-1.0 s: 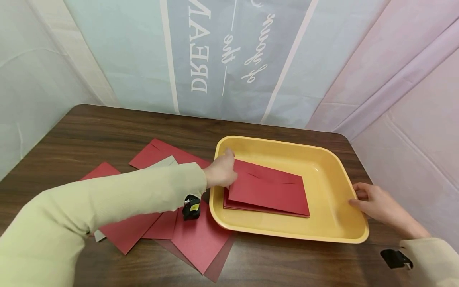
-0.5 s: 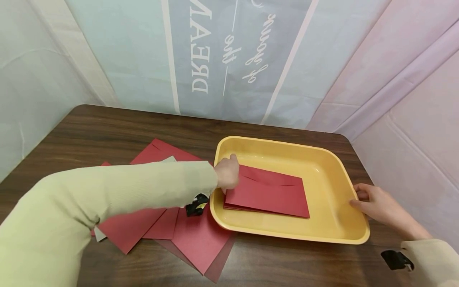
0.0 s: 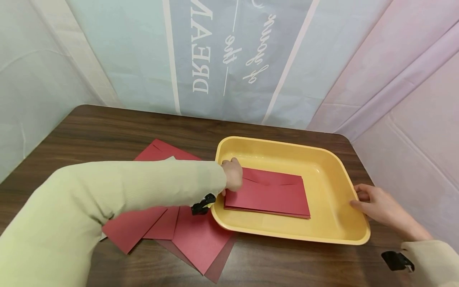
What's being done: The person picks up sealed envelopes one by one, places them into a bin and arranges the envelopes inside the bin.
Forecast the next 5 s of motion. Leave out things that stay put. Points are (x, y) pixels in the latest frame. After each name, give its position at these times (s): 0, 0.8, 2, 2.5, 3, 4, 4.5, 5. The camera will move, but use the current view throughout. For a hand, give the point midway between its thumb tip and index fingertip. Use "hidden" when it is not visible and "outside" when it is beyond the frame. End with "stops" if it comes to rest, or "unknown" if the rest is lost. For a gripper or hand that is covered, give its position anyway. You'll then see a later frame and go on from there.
red envelope: (126, 222) (126, 222) (126, 222) (126, 222) (126, 222) (119, 207) (120, 207) (128, 198)
left hand: (239, 174) (240, 175) (218, 149) (194, 153) (169, 163) (118, 186) (111, 192) (115, 191)

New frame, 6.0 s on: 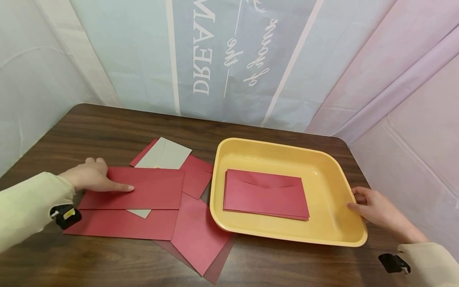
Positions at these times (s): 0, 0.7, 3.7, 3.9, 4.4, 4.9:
red envelope: (132, 188) (131, 188) (177, 175) (183, 176) (209, 175) (224, 179)
left hand: (113, 179) (104, 178) (145, 151) (152, 150) (174, 157) (189, 160)

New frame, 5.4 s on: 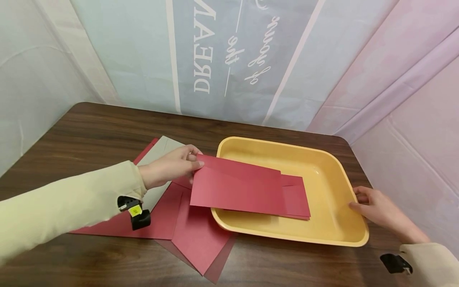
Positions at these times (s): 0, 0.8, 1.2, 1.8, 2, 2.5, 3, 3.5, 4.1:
red envelope: (240, 185) (258, 187) (266, 188) (270, 189) (270, 190) (268, 190) stops
left hand: (205, 163) (228, 163) (238, 164) (243, 167) (243, 168) (241, 171) (243, 171) (240, 176) (240, 174)

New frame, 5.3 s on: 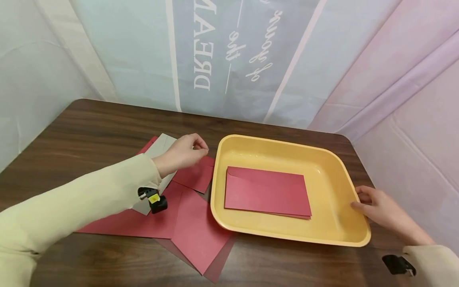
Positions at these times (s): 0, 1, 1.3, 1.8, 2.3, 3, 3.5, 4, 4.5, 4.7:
gray envelope with gold seal: (161, 147) (161, 147) (158, 168) (158, 168) (162, 169) (166, 170) stops
left hand: (209, 151) (161, 182) (150, 183) (146, 194) (148, 192) (151, 177) (142, 175) (140, 176) (141, 172) (139, 168)

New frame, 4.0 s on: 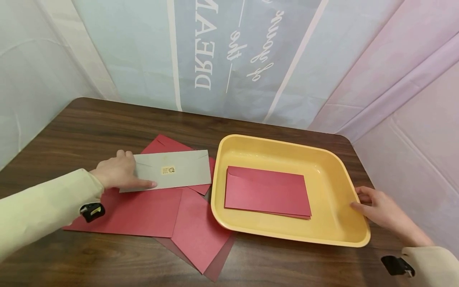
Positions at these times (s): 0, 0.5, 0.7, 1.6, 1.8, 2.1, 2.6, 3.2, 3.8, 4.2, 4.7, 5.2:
gray envelope with gold seal: (168, 170) (168, 172) (168, 172) (170, 172) (169, 172) (169, 172) (169, 169) (167, 161) (163, 145) (160, 134) (177, 139) (198, 147)
left hand: (141, 175) (141, 171) (140, 167) (144, 171) (143, 171) (139, 171) (128, 163) (126, 152) unknown

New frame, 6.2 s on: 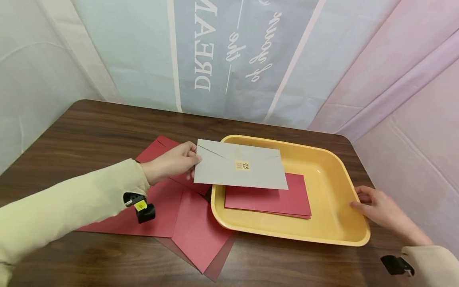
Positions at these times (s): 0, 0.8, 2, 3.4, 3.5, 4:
gray envelope with gold seal: (242, 166) (265, 178) (268, 187) stops
left hand: (203, 158) (231, 168) (236, 165) (240, 172) (242, 168) (237, 150)

